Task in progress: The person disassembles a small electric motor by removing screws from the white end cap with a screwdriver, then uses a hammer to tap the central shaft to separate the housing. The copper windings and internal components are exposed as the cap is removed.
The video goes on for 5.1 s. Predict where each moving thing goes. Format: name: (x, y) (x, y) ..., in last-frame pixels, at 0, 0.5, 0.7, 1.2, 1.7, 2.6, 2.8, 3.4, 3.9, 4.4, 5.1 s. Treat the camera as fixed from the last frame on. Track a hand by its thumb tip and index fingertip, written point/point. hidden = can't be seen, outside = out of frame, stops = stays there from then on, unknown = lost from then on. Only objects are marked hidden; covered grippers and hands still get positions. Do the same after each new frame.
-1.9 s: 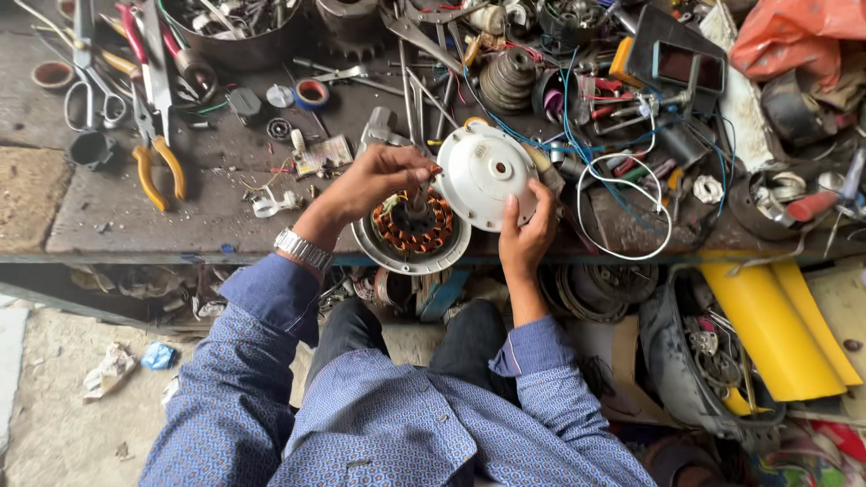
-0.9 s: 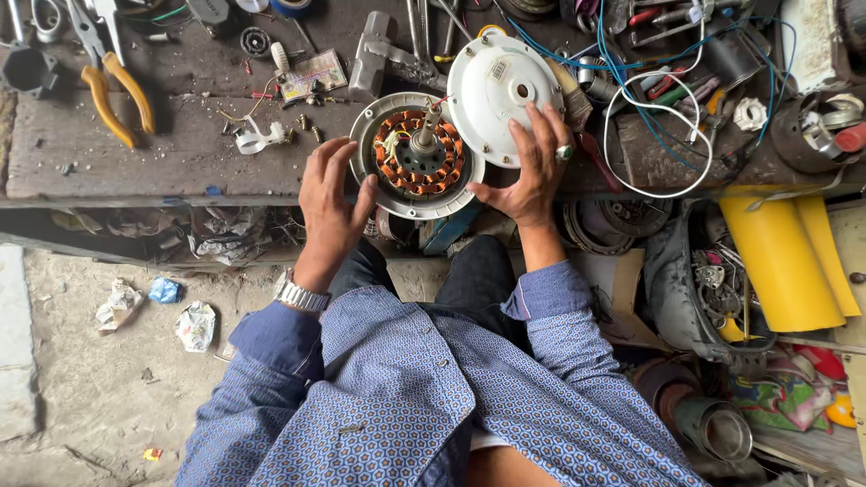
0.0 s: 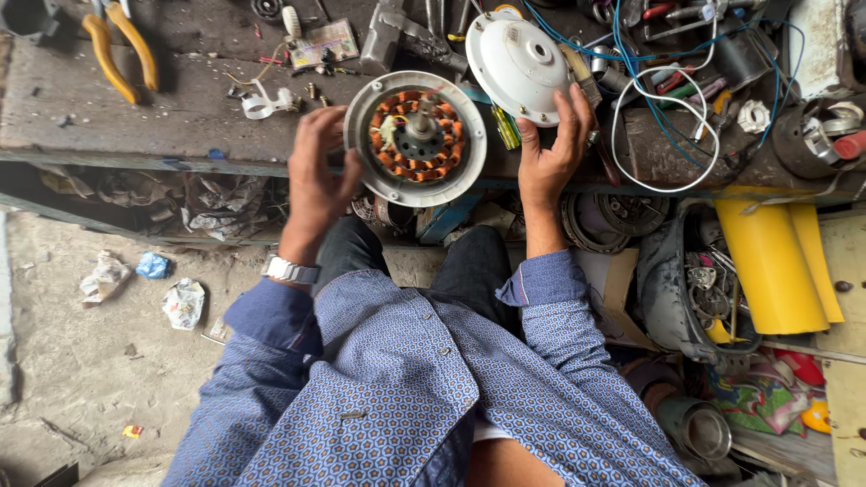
left hand: (357, 151)/(346, 113) (412, 124)/(412, 90) (427, 115)/(428, 95) (402, 132)/(371, 102) (395, 168)/(360, 110) (400, 183)/(353, 106) (399, 185)/(356, 110) (396, 182)/(365, 118) (395, 182)/(356, 111) stops
right hand: (517, 121)/(556, 93) (511, 119)/(547, 101) (512, 120)/(549, 103) (513, 121)/(547, 103) (521, 121)/(547, 104) (432, 122)/(427, 85) (420, 123)/(412, 101) (416, 122)/(404, 98) (418, 123)/(406, 98) (421, 120)/(411, 94) (425, 117)/(415, 98)

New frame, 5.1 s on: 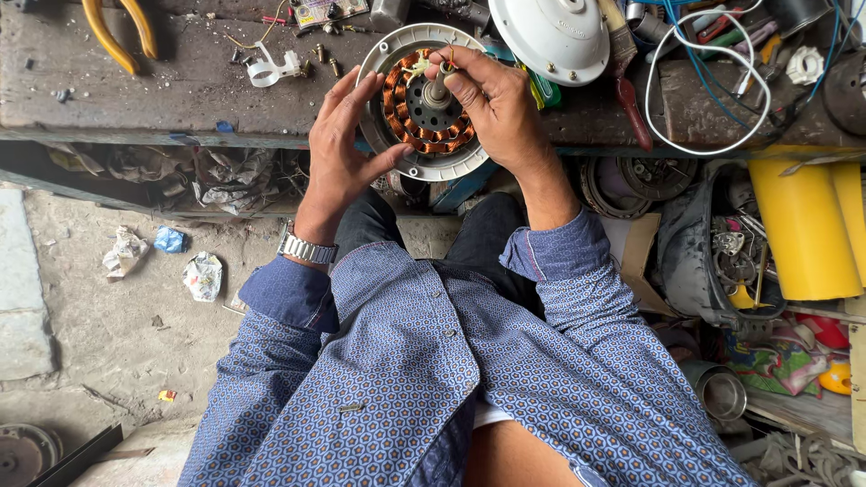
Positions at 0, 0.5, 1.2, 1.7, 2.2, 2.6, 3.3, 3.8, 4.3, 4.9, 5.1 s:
motor housing with copper windings: (429, 103) (435, 107) (435, 106) (430, 102) (434, 103) (435, 99) (498, 165) (460, 141) (445, 154) (422, 123) (429, 127)
left hand: (415, 150)/(374, 71) (414, 147)/(384, 87) (415, 143)/(392, 104) (410, 139)/(387, 102) (488, 57)/(470, 54) (478, 19)/(455, 70) (454, 32)/(425, 100) (472, 110)/(406, 142) (465, 122)/(426, 158) (471, 92)/(427, 123) (476, 85)/(429, 118)
right hand: (445, 78)/(434, 55) (532, 93)/(517, 102) (514, 111)/(512, 110) (503, 110)/(506, 107) (499, 106)/(505, 106) (511, 111)/(517, 89) (550, 101)/(539, 43) (500, 152)/(457, 112) (540, 162)/(467, 131) (488, 163)/(461, 161) (517, 136)/(531, 123)

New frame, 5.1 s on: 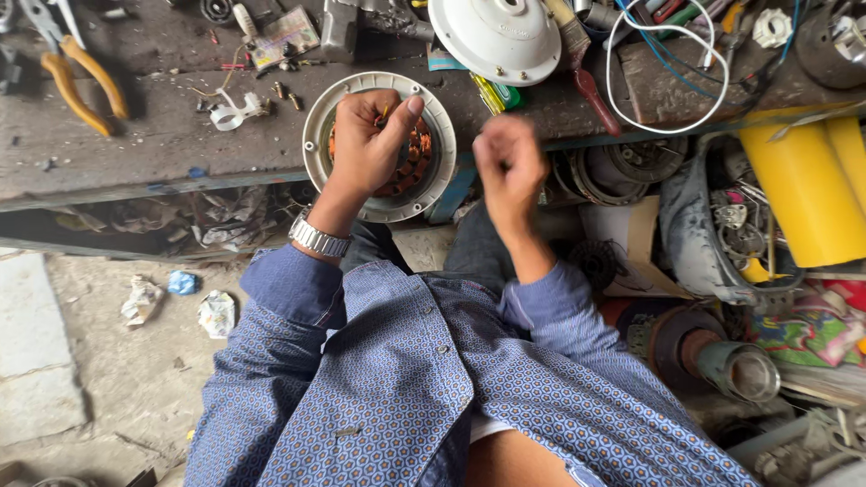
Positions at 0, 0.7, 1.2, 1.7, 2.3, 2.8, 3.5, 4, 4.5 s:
white motor end cap: (495, 31) outside outside outside stops
motor housing with copper windings: (380, 146) (375, 147) (374, 148) (373, 145) (369, 138) (358, 141) (357, 127) (356, 140) (352, 136)
steel hammer with black grip: (377, 20) (377, 20) (377, 20) (377, 20) outside outside (498, 258) (506, 315) (487, 304)
left hand: (418, 98)/(380, 137) (419, 110)/(386, 140) (416, 112)/(379, 143) (414, 111)/(383, 139) (401, 83)/(383, 101) (397, 95)/(382, 131) (401, 89)/(391, 113) (414, 131)/(378, 134) (408, 138)/(386, 133)
right hand: (477, 139)/(490, 124) (543, 35)/(576, 30) outside outside (385, 40)/(409, 0) outside/(428, 19) (527, 223)/(520, 248) (508, 237)/(505, 259) (497, 231)/(498, 250)

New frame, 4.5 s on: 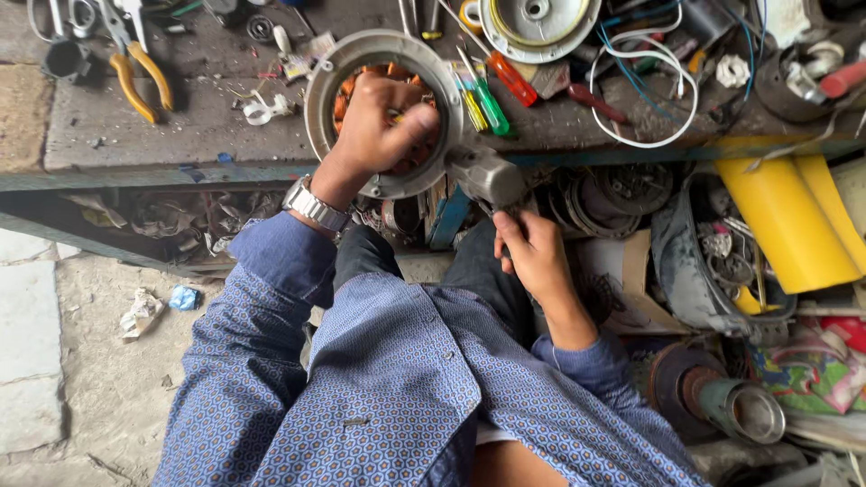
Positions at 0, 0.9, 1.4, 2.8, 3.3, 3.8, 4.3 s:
motor housing with copper windings: (383, 114) (369, 112) (367, 106) (371, 113) (363, 112) (368, 106) (379, 105)
steel hammer with black grip: (495, 199) (521, 201) (481, 199) (495, 244) (480, 232) (483, 211) (505, 215)
left hand: (430, 113)/(410, 118) (408, 109)/(397, 108) (418, 117)/(401, 120) (431, 121)/(419, 117) (419, 105)/(404, 120) (419, 91)/(403, 111) (429, 97)/(412, 110)
right hand: (499, 212)/(499, 233) (522, 226)/(506, 247) (487, 227)/(477, 249) (473, 261)/(462, 222) (473, 263)/(473, 216) (484, 237)/(473, 230) (498, 232)/(494, 247)

